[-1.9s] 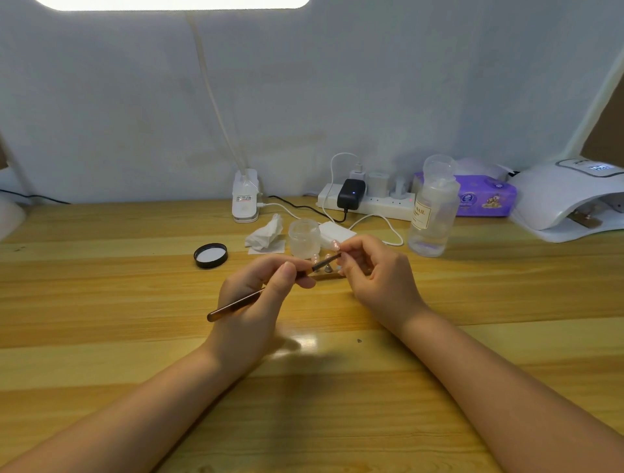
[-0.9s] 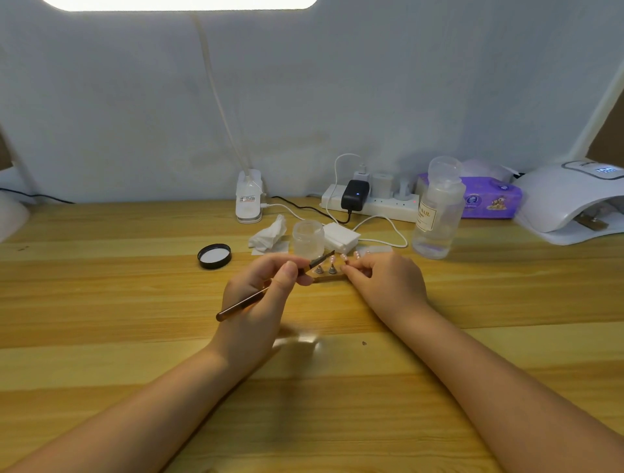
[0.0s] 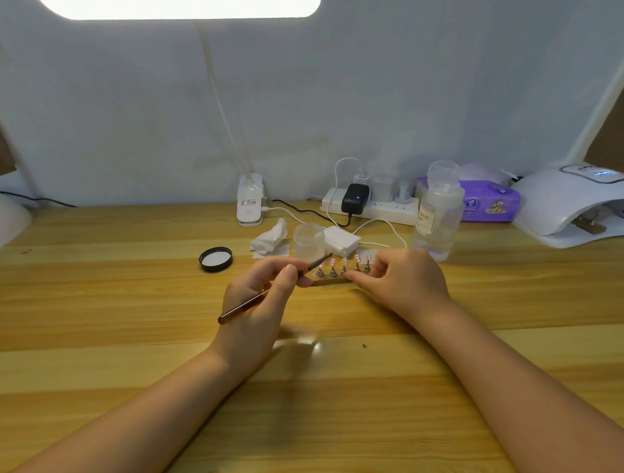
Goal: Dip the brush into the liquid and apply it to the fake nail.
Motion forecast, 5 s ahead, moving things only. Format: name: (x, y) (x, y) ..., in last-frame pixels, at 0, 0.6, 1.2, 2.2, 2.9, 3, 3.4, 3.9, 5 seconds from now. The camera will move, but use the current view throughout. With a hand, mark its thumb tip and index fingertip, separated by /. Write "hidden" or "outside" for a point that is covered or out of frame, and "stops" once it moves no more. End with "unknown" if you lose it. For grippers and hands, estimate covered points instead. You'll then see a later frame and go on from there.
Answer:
brown nail brush: (276, 288) (277, 287) (261, 243) (298, 216) (275, 204) (282, 224) (297, 282) (304, 287) (299, 296)
fake nail on metal peg: (357, 264) (358, 263) (356, 258) (359, 253) (356, 252) (354, 252) (348, 255) stops
left hand: (293, 266)/(308, 264) (294, 266)/(309, 263) (284, 234)/(289, 224) (310, 220)/(307, 224) (298, 199)/(300, 205) (306, 218)/(308, 219) (322, 267)/(329, 259) (328, 273)/(331, 260) (325, 278)/(330, 271)
right hand: (346, 270)/(373, 280) (355, 260)/(356, 270) (350, 261)/(352, 264) (354, 253)/(353, 257) (352, 254)/(352, 258) (351, 255)/(350, 258) (351, 259)/(347, 255) stops

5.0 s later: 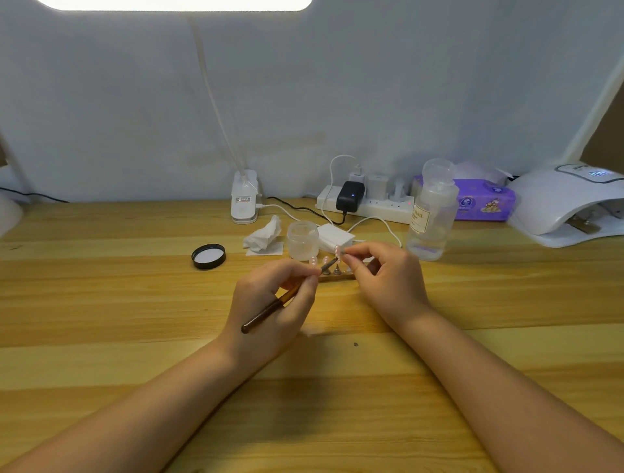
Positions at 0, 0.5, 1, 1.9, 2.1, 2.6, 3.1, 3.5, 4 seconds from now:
brown nail brush: (291, 294) (284, 292) (282, 282) (279, 280) (281, 282) (289, 289) (288, 291) (289, 291) (293, 288)
left hand: (316, 276)/(322, 269) (312, 274)/(321, 271) (309, 269)/(319, 261) (305, 265)/(316, 259) (308, 267)/(320, 262) (320, 274)/(326, 265) stops

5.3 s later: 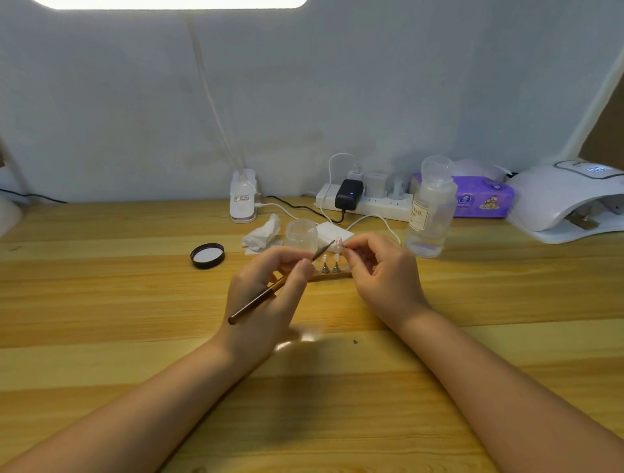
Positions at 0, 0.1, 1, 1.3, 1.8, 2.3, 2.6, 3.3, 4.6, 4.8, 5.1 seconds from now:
brown nail brush: (282, 281) (283, 279) (278, 273) (280, 280) (287, 282) (288, 291) (275, 273) (267, 269) stops
wooden nail holder strip: (335, 275) (335, 275) (335, 275) (335, 275) (335, 275) (335, 275) (335, 275) (335, 275) (337, 273) (329, 275) (322, 276)
fake nail on metal peg: (336, 264) (336, 264) (336, 264) (336, 264) (336, 264) (336, 264) (336, 264) (336, 264) (336, 263) (329, 265) (322, 265)
fake nail on metal peg: (339, 246) (337, 246) (334, 248) (336, 248) (335, 248) (337, 247) (336, 246) (356, 240) (349, 261) (342, 263) (335, 264)
fake nail on metal peg: hidden hidden hidden hidden hidden hidden hidden hidden (361, 260) (354, 261) (348, 261)
left hand: (314, 263)/(318, 258) (313, 261)/(318, 253) (304, 259)/(312, 251) (306, 264)/(317, 259) (313, 267)/(319, 254) (313, 275)/(323, 270) (300, 259)/(309, 254) (295, 253)/(300, 252) (282, 252)/(294, 251) stops
right hand: (347, 250)/(343, 244) (345, 251)/(341, 244) (343, 252)/(338, 246) (346, 253)/(339, 246) (348, 249)/(343, 244) (350, 249)/(344, 244) (346, 251)/(342, 246) (353, 246)/(352, 241) (360, 260)/(374, 252) (353, 264)/(359, 263) (346, 261)/(349, 257)

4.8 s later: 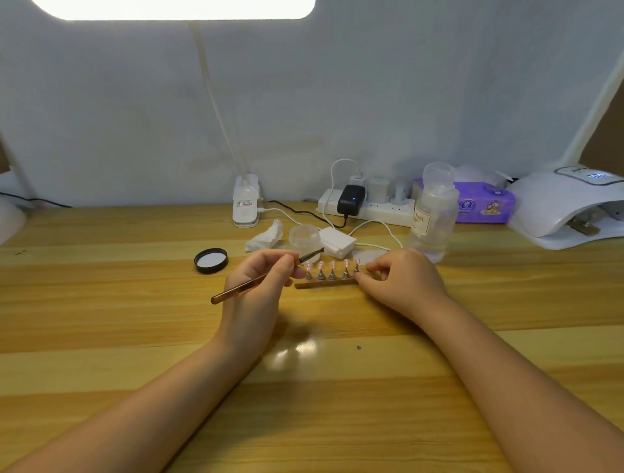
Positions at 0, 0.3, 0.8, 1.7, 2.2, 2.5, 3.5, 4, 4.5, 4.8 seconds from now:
brown nail brush: (268, 275) (269, 276) (275, 279) (294, 288) (295, 294) (295, 288) (293, 285) (292, 284) (290, 281) (296, 287)
fake nail on metal peg: (357, 266) (351, 267) (350, 267) (342, 253) stops
left hand: (287, 258)/(299, 258) (290, 260)/(300, 260) (294, 263)/(304, 261) (318, 272)/(326, 258) (316, 276)/(325, 267) (315, 271)/(325, 258) (314, 269)/(325, 258) (316, 269)/(323, 260) (315, 269)/(321, 253) (320, 272)/(326, 257)
right hand: (356, 269)/(362, 268) (349, 266)/(352, 262) (349, 267)/(347, 271) (344, 260)/(340, 253) (348, 259)/(343, 249) stops

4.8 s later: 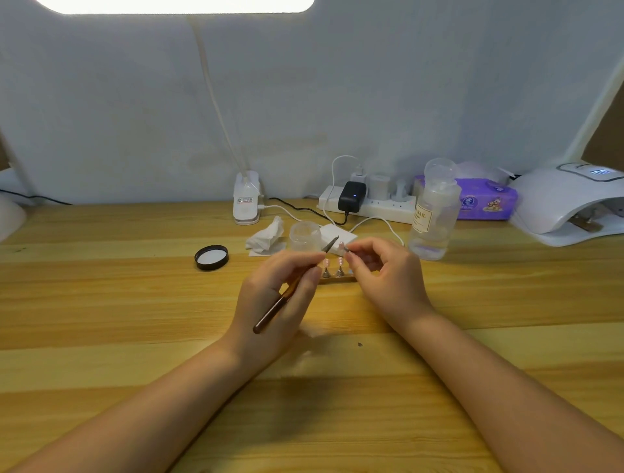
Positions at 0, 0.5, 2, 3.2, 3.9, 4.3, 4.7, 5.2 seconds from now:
left hand: (321, 268)/(327, 254) (313, 270)/(322, 264) (308, 264)/(316, 260) (321, 273)/(325, 261) (318, 277)/(327, 269) (317, 273)/(329, 263) (307, 264)/(318, 258) (312, 271)/(329, 263)

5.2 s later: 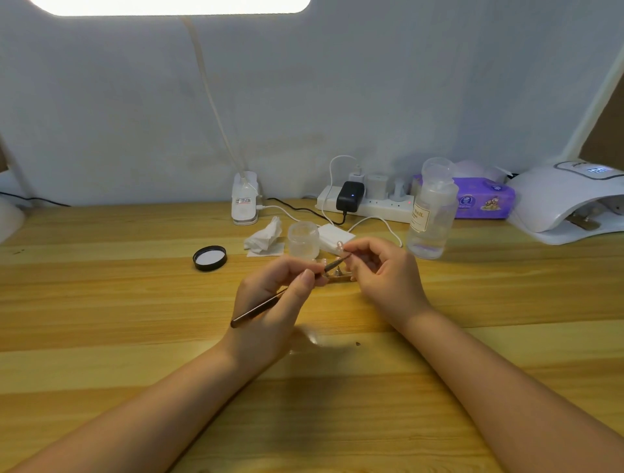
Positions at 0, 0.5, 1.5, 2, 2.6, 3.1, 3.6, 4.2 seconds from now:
brown nail brush: (291, 290) (283, 279) (286, 289) (288, 287) (290, 282) (279, 277) (278, 277) (303, 254)
wooden nail holder strip: (331, 279) (331, 279) (331, 279) (331, 279) (331, 279) (331, 279) (322, 279) (428, 209)
fake nail on metal peg: (324, 269) (324, 269) (324, 269) (324, 269) (324, 269) (324, 269) (323, 269) (429, 199)
fake nail on metal peg: (338, 270) (338, 270) (338, 270) (338, 270) (338, 270) (338, 270) (338, 268) (446, 213)
fake nail on metal peg: (341, 249) (341, 248) (342, 248) (342, 249) (343, 249) (351, 257) (353, 267) (466, 223)
left hand: (310, 271)/(326, 263) (301, 261)/(313, 253) (306, 268)/(319, 264) (308, 269)/(320, 260) (309, 264)/(319, 250) (298, 258)/(308, 246) (298, 257)/(306, 246) (331, 228)/(344, 210)
right hand: (347, 258)/(340, 248) (343, 256)/(341, 249) (347, 255)/(344, 245) (347, 255)/(343, 246) (348, 254)/(344, 249) (351, 258)/(351, 258) (345, 275)/(351, 264) (455, 242)/(467, 240)

